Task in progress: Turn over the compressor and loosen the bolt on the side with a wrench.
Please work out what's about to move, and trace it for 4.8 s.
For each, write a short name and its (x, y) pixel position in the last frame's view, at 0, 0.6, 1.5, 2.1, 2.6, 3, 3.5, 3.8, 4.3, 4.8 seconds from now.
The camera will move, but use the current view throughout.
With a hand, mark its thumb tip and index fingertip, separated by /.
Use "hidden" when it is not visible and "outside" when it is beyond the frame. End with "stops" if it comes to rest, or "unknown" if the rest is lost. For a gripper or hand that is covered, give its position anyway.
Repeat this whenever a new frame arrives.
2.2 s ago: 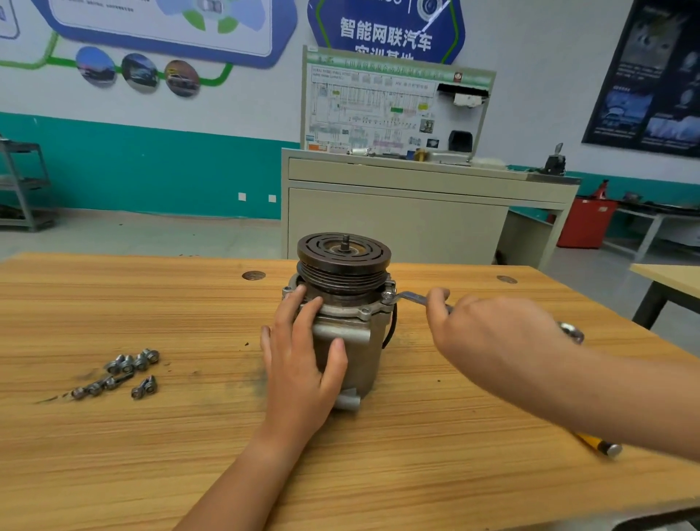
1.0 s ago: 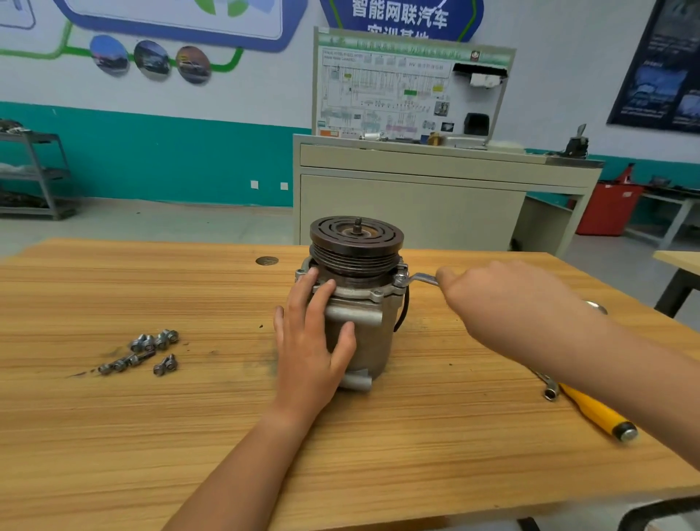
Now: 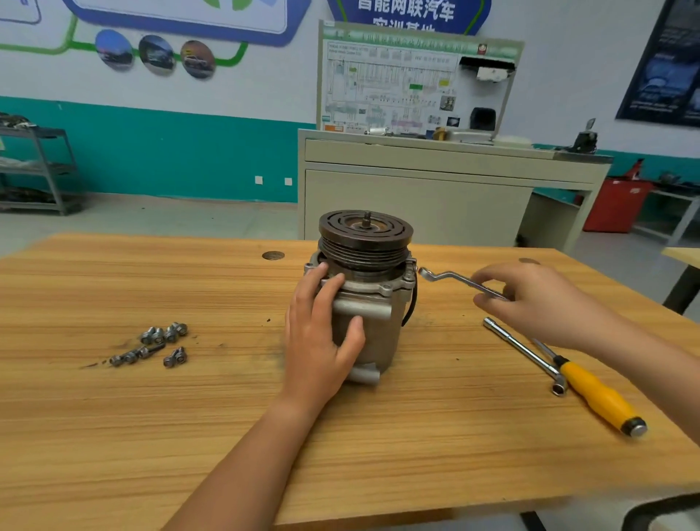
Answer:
silver offset ring wrench: (498, 294) (504, 291) (500, 216) (495, 292) (496, 297) (455, 254) (493, 287) (493, 298) (489, 292) (460, 248)
left hand: (356, 314)/(340, 271) (367, 313)/(346, 271) (402, 318)/(323, 240) (381, 323)/(307, 251) (380, 320)/(310, 251) (384, 324)/(316, 257) (377, 322)/(321, 261) (369, 318)/(319, 261) (348, 309)/(318, 264) (336, 305)/(309, 272)
right hand: (469, 289)/(459, 281) (463, 278)/(440, 259) (483, 222)/(481, 202) (467, 285)/(436, 265) (468, 295)/(425, 245) (446, 259)/(424, 244) (457, 282)/(441, 254) (469, 289)/(436, 252) (472, 291)/(443, 261) (441, 241)/(436, 235)

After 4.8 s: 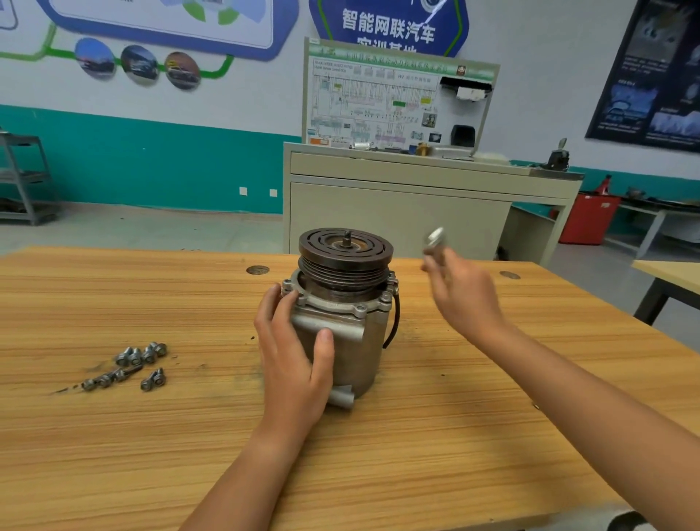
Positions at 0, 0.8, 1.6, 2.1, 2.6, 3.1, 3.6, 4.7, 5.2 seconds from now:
silver offset ring wrench: (443, 266) (468, 322) (456, 270) (475, 323) (460, 259) (474, 267) (466, 327) (476, 317) (454, 319)
left hand: (322, 324)/(295, 290) (347, 334)/(327, 295) stops
right hand: (425, 258)/(420, 252) (458, 322)/(432, 296) (440, 270)/(430, 252) (452, 316)/(420, 267) (449, 251)/(400, 240) (455, 273)/(446, 251) (448, 318)/(414, 264) (462, 315)/(428, 262) (431, 315)/(401, 262)

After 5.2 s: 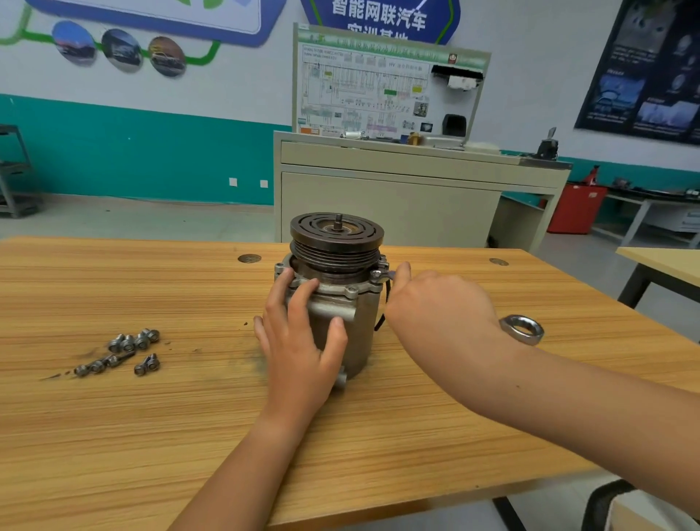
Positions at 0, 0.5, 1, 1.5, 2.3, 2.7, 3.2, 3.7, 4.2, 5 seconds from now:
silver offset ring wrench: (443, 299) (397, 247) (460, 303) (464, 291) (461, 254) (459, 297) (452, 256) (462, 242) (467, 300) (421, 267)
left hand: (334, 316)/(316, 278) (336, 315)/(317, 276) (332, 314)/(317, 278) (330, 315)/(316, 278) (328, 312)/(314, 280) (327, 313)/(313, 280) (329, 312)/(315, 278) (330, 312)/(318, 276) (332, 312)/(317, 278) (365, 314)/(284, 258)
right hand: (420, 296)/(391, 244) (399, 250)/(387, 242) (438, 293)/(419, 273) (434, 283)/(404, 247) (443, 259)/(435, 224) (445, 288)/(398, 237) (435, 256)/(396, 232) (446, 245)/(443, 227) (449, 289)/(421, 268) (401, 255)/(392, 249)

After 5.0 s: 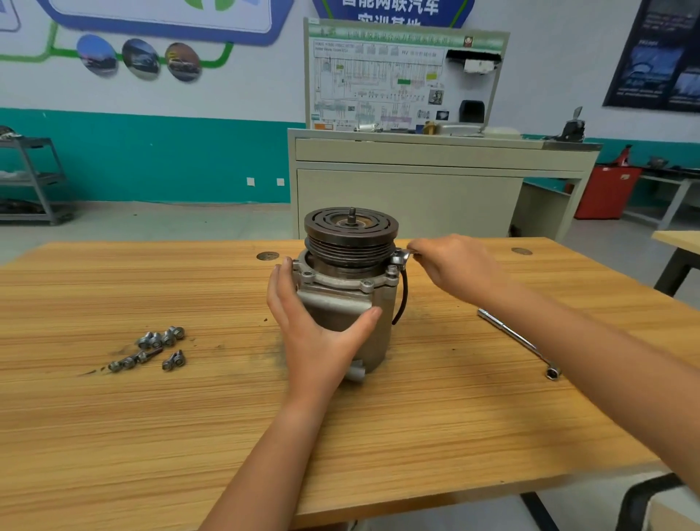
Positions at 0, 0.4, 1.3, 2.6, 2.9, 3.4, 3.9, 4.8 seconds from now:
silver offset ring wrench: (437, 258) (454, 294) (457, 307) (415, 257) (426, 263) (441, 313) (453, 268) (440, 244)
metal compressor with pulley: (350, 293) (350, 293) (350, 293) (354, 293) (353, 295) (322, 295) stops
left hand: (381, 308)/(299, 254) (392, 271)/(401, 259) (395, 263)/(395, 262) (402, 307)/(299, 250) (375, 307)/(292, 252) (302, 315)/(265, 243) (301, 305)/(260, 261) (273, 287)/(257, 254)
right hand: (417, 248)/(408, 242) (446, 288)/(440, 280) (448, 296)/(445, 291) (413, 234)/(396, 239) (420, 240)/(407, 246) (429, 318)/(415, 320) (433, 260)/(414, 229) (434, 243)/(392, 225)

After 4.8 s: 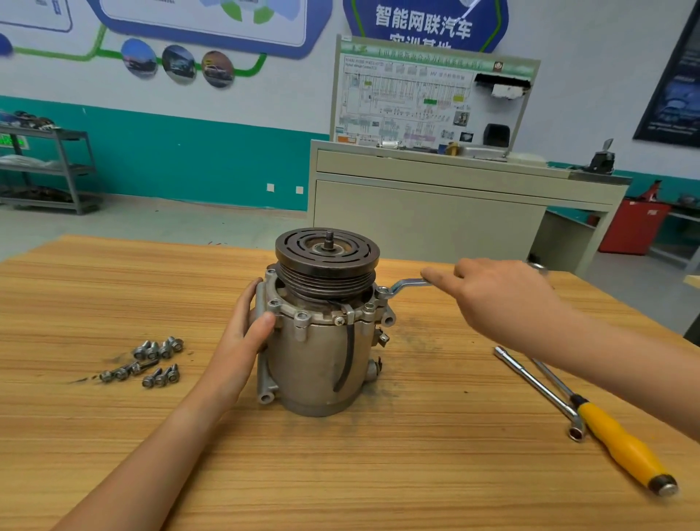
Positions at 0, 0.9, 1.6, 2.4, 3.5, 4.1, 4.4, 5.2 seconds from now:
silver offset ring wrench: (462, 279) (470, 321) (467, 304) (471, 294) (466, 297) (446, 232) (457, 319) (470, 322)
left hand: (277, 312)/(265, 271) (277, 311)/(266, 271) (271, 315)/(262, 271) (276, 308)/(261, 269) (272, 311)/(259, 272) (273, 309)/(260, 270) (272, 310)/(260, 271) (248, 305)/(259, 273)
right hand: (455, 278)/(410, 253) (450, 309)/(414, 262) (453, 301)/(435, 275) (454, 283)/(450, 283) (455, 292)/(437, 282) (428, 229)/(423, 220) (435, 312)/(412, 276) (465, 317)/(411, 262)

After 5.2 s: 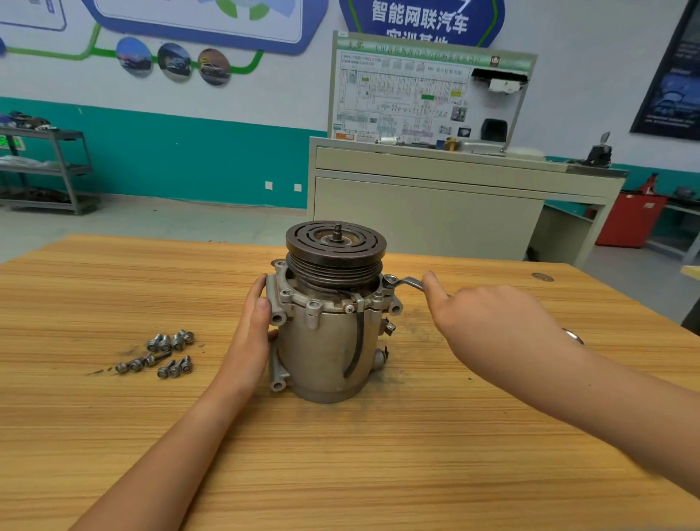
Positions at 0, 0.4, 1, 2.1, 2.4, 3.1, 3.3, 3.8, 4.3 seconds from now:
silver offset ring wrench: (476, 308) (467, 301) (402, 256) (476, 307) (425, 263) (474, 309) (478, 300) (463, 262) (464, 236)
left hand: (262, 295)/(269, 266) (272, 296)/(270, 265) (279, 300)/(267, 267) (326, 379)/(303, 294) (323, 385)/(297, 295) (298, 316)/(270, 269) (279, 308)/(267, 268) (279, 307)/(278, 279) (278, 307)/(276, 277)
right hand: (471, 303)/(417, 252) (461, 300)/(414, 253) (409, 247)/(395, 237) (456, 295)/(428, 258) (431, 266)/(420, 263) (453, 298)/(431, 272) (469, 292)/(430, 264) (462, 255)/(421, 237) (446, 231)/(437, 216)

